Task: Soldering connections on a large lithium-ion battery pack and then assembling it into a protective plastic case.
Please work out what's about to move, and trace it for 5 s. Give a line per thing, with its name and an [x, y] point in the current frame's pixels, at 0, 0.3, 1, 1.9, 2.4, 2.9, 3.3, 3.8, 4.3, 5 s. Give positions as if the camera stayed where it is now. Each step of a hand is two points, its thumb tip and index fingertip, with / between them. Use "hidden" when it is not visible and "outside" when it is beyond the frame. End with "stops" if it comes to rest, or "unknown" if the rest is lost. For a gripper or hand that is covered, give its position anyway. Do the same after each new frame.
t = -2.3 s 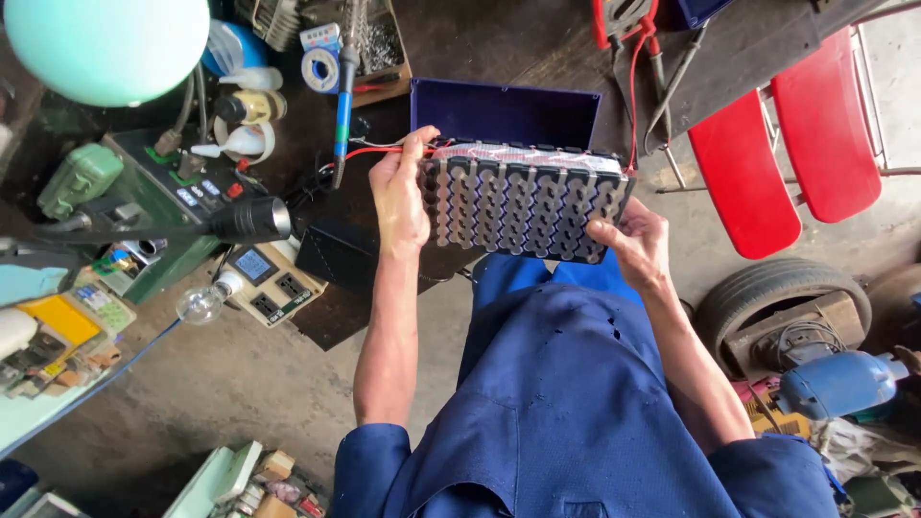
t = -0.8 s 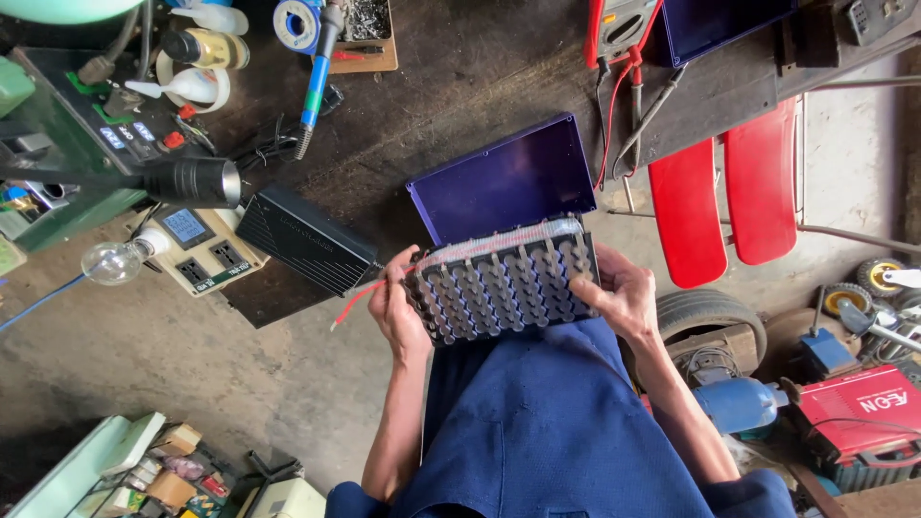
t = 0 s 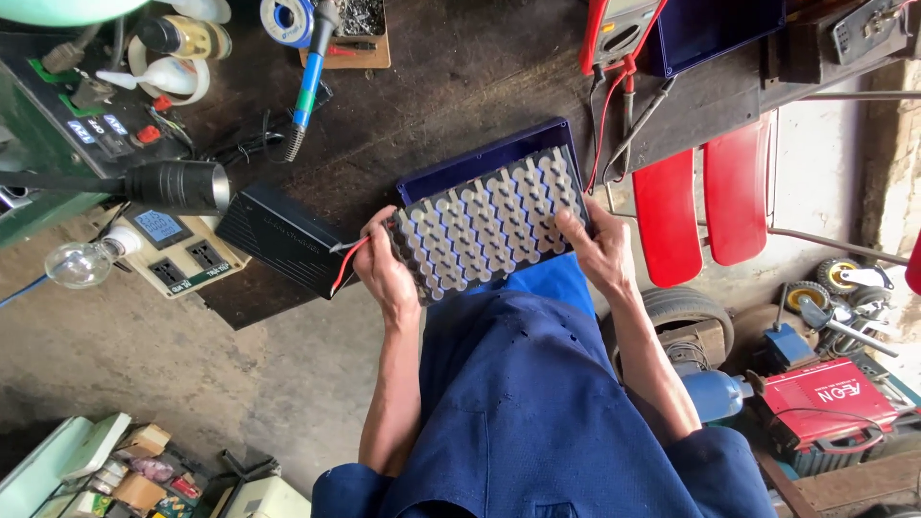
lithium-ion battery pack with wires: [488, 226] [496, 204] [501, 189] [506, 185] stops
left hand: [381, 226]/[400, 209] [390, 200]/[408, 187] [396, 205]/[409, 184] [400, 205]/[408, 184] [401, 204]/[419, 183] [403, 199]/[415, 179] [390, 200]/[393, 180] [397, 215]/[390, 189] [379, 198]/[383, 194] [388, 191]/[386, 187]
right hand: [551, 213]/[553, 206] [580, 182]/[569, 187] [588, 162]/[604, 193] [583, 155]/[593, 178] [584, 161]/[592, 171] [583, 171]/[592, 173] [591, 160]/[595, 167] [592, 160]/[588, 163] [598, 152]/[604, 179] [598, 157]/[598, 175]

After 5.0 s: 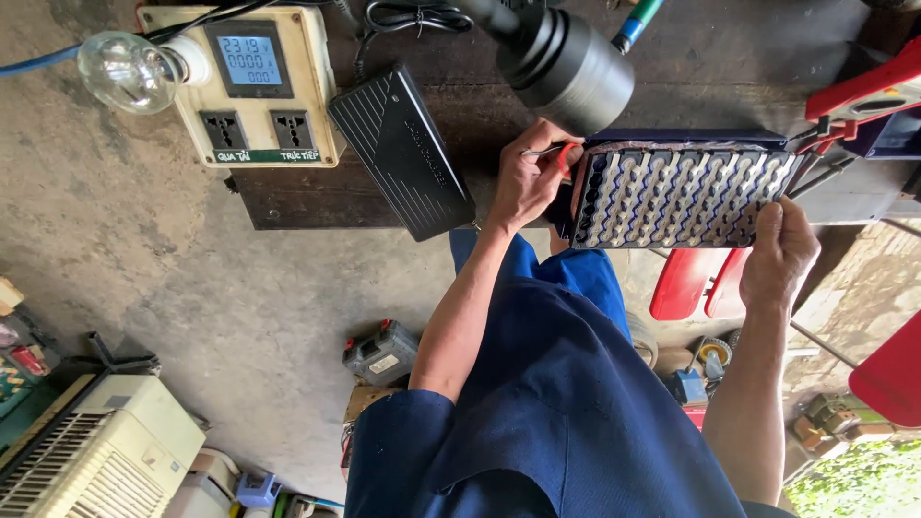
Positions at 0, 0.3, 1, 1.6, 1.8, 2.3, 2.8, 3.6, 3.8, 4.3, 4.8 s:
lithium-ion battery pack with wires: [682, 196] [681, 197] [638, 190] [617, 187] [613, 183] [574, 175] [598, 177] stops
dark blue plastic case half: [676, 177] [676, 177] [669, 186] [651, 187] [646, 182] [590, 177] [598, 166] [573, 169] stops
small clear plastic bag of parts: hidden hidden hidden hidden hidden hidden hidden outside outside outside [890, 222]
left hand: [578, 152]/[580, 147] [568, 151]/[577, 141] [639, 114]/[645, 96] [729, 88]/[707, 77] [717, 187]/[632, 148] [710, 228]/[712, 114] [658, 241]/[729, 118] outside outside outside outside
right hand: [769, 204]/[755, 220] [771, 204]/[755, 212] [703, 258]/[714, 243] [665, 267]/[662, 235] [700, 253]/[683, 226] [611, 292]/[592, 255] [703, 268]/[677, 266] [792, 283]/[771, 272] [823, 281]/[798, 274] outside [875, 234]/[865, 232]

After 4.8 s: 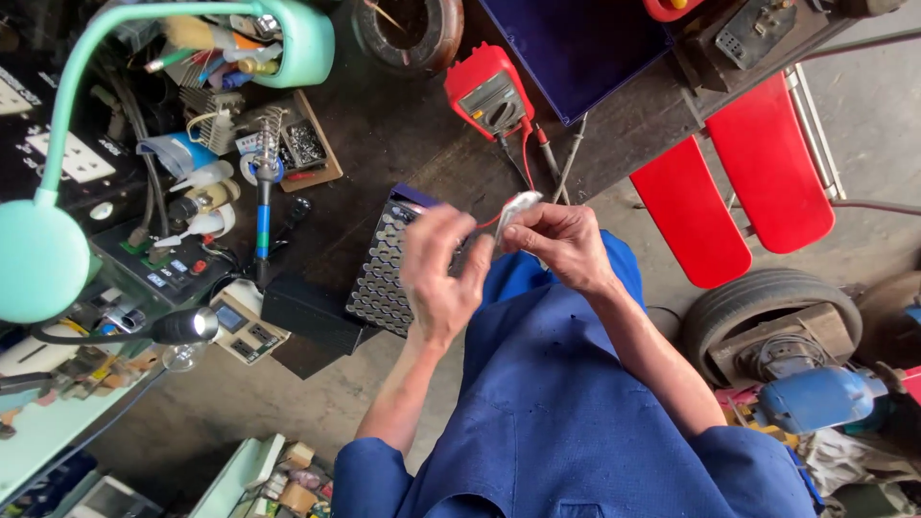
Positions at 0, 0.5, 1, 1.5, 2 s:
small clear plastic bag of parts: [515, 213] [555, 282] [540, 261] [532, 256] [526, 251]
left hand: [490, 233]/[468, 210] [541, 311]/[538, 297] [527, 296]/[528, 277] [533, 289]/[531, 272] [525, 276]/[525, 271]
right hand: [501, 233]/[502, 231] [561, 302]/[568, 298] [549, 282]/[554, 280] [542, 278]/[543, 282] [536, 271]/[537, 276]

